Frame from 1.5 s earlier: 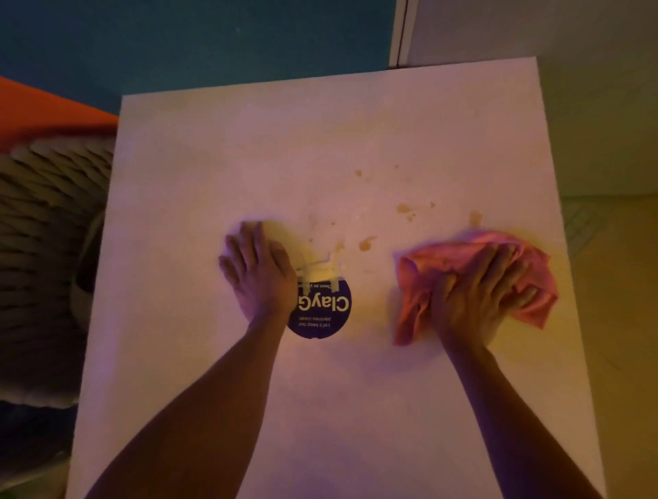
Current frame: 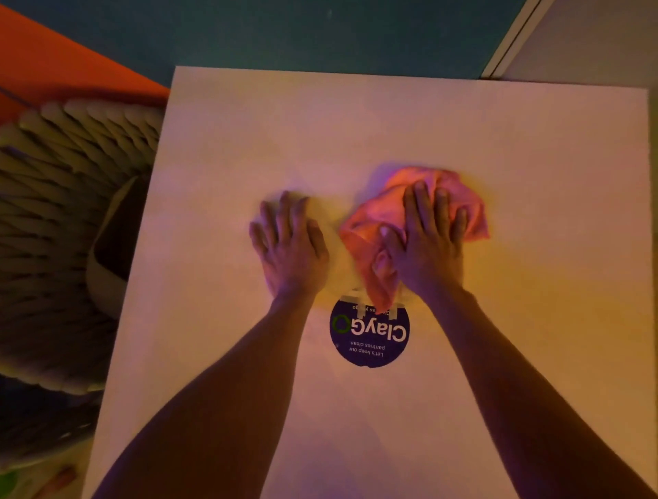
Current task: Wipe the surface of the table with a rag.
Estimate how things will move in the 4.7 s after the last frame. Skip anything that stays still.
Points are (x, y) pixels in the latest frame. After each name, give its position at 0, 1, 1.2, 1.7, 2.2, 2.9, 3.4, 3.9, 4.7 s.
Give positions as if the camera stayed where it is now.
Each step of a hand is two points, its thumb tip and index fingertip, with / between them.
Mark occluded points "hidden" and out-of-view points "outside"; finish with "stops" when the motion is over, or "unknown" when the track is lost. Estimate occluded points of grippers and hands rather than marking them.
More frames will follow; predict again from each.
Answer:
pink rag: (411, 222) (375, 189) (373, 151) (354, 141) (539, 178) (364, 225) (391, 173) (287, 233) (493, 320)
left hand: (308, 229)/(300, 204) (310, 231)/(302, 207) (308, 225)/(300, 202) (305, 227)/(297, 204) (306, 228)/(299, 205) (309, 231)/(307, 211) (223, 274)/(217, 246) (211, 278)/(205, 249) (290, 300)/(277, 277)
right hand: (385, 230)/(412, 195) (349, 202)/(364, 172) (347, 163)/(357, 134) (330, 153)/(335, 129) (514, 178)/(534, 154) (337, 250)/(345, 216) (357, 181)/(381, 151) (266, 255)/(272, 225) (459, 334)/(476, 300)

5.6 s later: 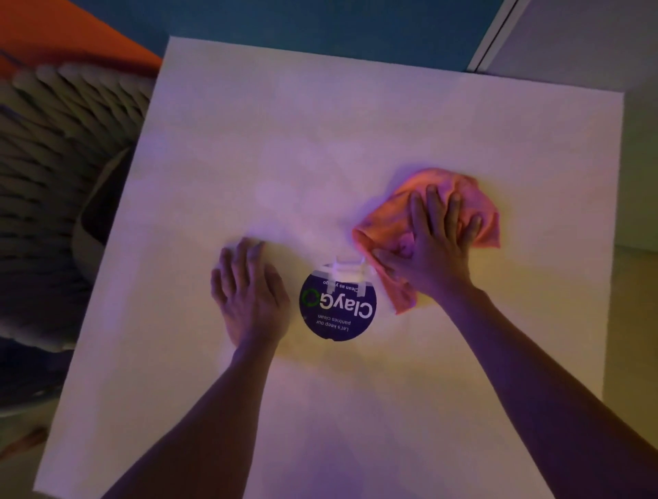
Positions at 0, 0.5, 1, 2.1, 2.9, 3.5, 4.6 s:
pink rag: (426, 226) (363, 196) (304, 221) (212, 96) (220, 91) (205, 187) (182, 98)
left hand: (265, 271)/(254, 249) (270, 278)/(259, 252) (193, 233)/(188, 210) (171, 198)/(163, 170) (169, 196)/(160, 165) (165, 200)/(162, 180) (199, 95)/(187, 69)
right hand: (378, 256)/(418, 201) (317, 226)/(355, 176) (262, 244)/(295, 205) (185, 110)/(196, 83) (192, 104)/(204, 76) (196, 204)/(204, 168) (338, 170)/(350, 146)

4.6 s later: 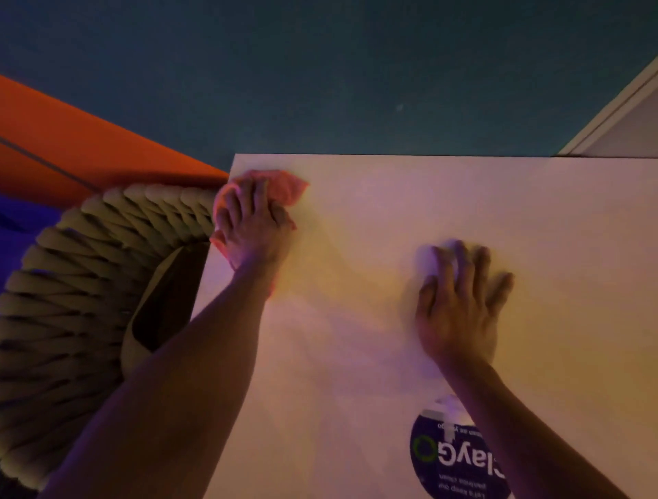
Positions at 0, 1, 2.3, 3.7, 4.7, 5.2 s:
pink rag: (255, 214) (355, 261) (425, 220) (471, 230) (591, 234) outside
left hand: (272, 209)/(259, 185) (385, 273)/(386, 240) (448, 228)/(463, 203) (524, 227)/(504, 198) (651, 238)/(644, 206) outside
right hand: (436, 281)/(445, 251) (483, 304)/(481, 272) (517, 308)/(509, 269) outside outside outside

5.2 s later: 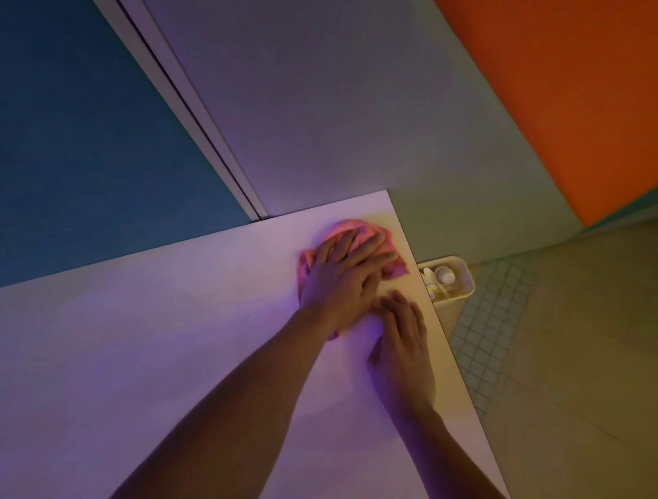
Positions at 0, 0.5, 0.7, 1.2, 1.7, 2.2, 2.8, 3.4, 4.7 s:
pink rag: (347, 262) (344, 266) (352, 238) (357, 241) (354, 246) (359, 272) (363, 264) (394, 285) (423, 419)
left hand: (374, 274)/(388, 252) (367, 277)/(384, 260) (377, 246)/(389, 231) (377, 252)/(392, 236) (372, 261)/(389, 241) (287, 298)/(283, 272) (288, 299)/(284, 273) (288, 304)/(283, 277) (324, 498)/(313, 449)
right hand: (388, 341)/(378, 306) (388, 348)/(379, 310) (388, 341)/(379, 309) (386, 341)/(379, 309) (391, 343)/(387, 316) (392, 343)/(387, 316) (320, 265)/(334, 244) (369, 273)/(382, 247) (377, 448)/(387, 401)

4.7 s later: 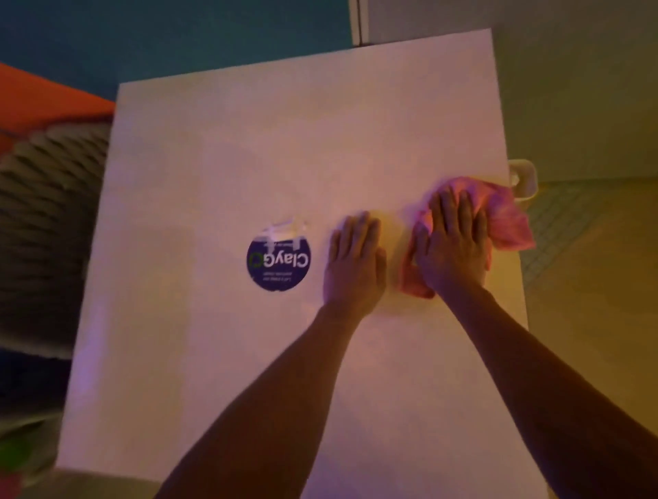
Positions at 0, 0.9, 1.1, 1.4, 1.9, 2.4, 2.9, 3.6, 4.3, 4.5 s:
pink rag: (465, 226) (437, 344) (398, 417) (365, 413) (228, 375) (201, 406) (155, 383) (195, 391) (289, 391) (295, 398)
left hand: (377, 253)/(373, 226) (299, 373)/(303, 340) (214, 401)/(217, 372) (91, 408)/(87, 382) (92, 416)/(91, 391) (87, 416)/(84, 392) (79, 419)/(77, 392) (76, 421)/(67, 398) (186, 453)/(176, 422) (235, 447)/(230, 412)
right hand: (425, 228)/(440, 204) (389, 346)/(409, 315) (347, 425)/(369, 389) (314, 416)/(332, 384) (180, 411)/(186, 373) (165, 455)/(156, 412) (105, 430)/(115, 390) (154, 436)/(157, 396) (234, 420)/(252, 377) (269, 394)/(275, 361)

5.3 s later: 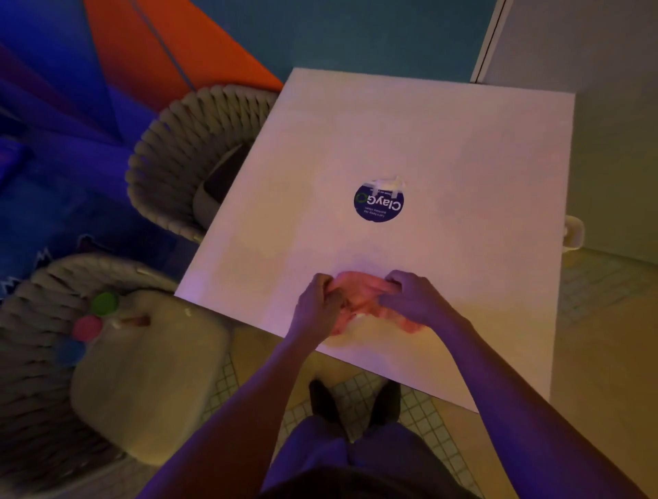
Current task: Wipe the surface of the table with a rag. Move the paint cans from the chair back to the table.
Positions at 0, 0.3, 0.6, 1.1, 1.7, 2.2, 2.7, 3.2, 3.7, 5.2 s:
pink rag: (368, 298) (335, 282) (281, 261) (192, 237) (187, 183) (210, 164) (234, 168) (252, 186) (239, 180) (140, 214)
left hand: (339, 294)/(334, 289) (304, 275)/(306, 263) (236, 251)/(242, 240) (142, 220)/(154, 215) (152, 161)/(159, 163) (188, 147)/(191, 149) (216, 151)/(218, 155) (233, 172)/(233, 175) (224, 169)/(216, 162) (69, 350)/(53, 353)
right hand: (376, 298)/(381, 290) (335, 272)/(336, 265) (282, 248)/(278, 242) (176, 218)/(179, 217) (184, 170)/(186, 165) (204, 144)/(210, 143) (228, 152)/(231, 153) (246, 174)/(253, 173) (234, 162)/(242, 156) (94, 299)/(100, 289)

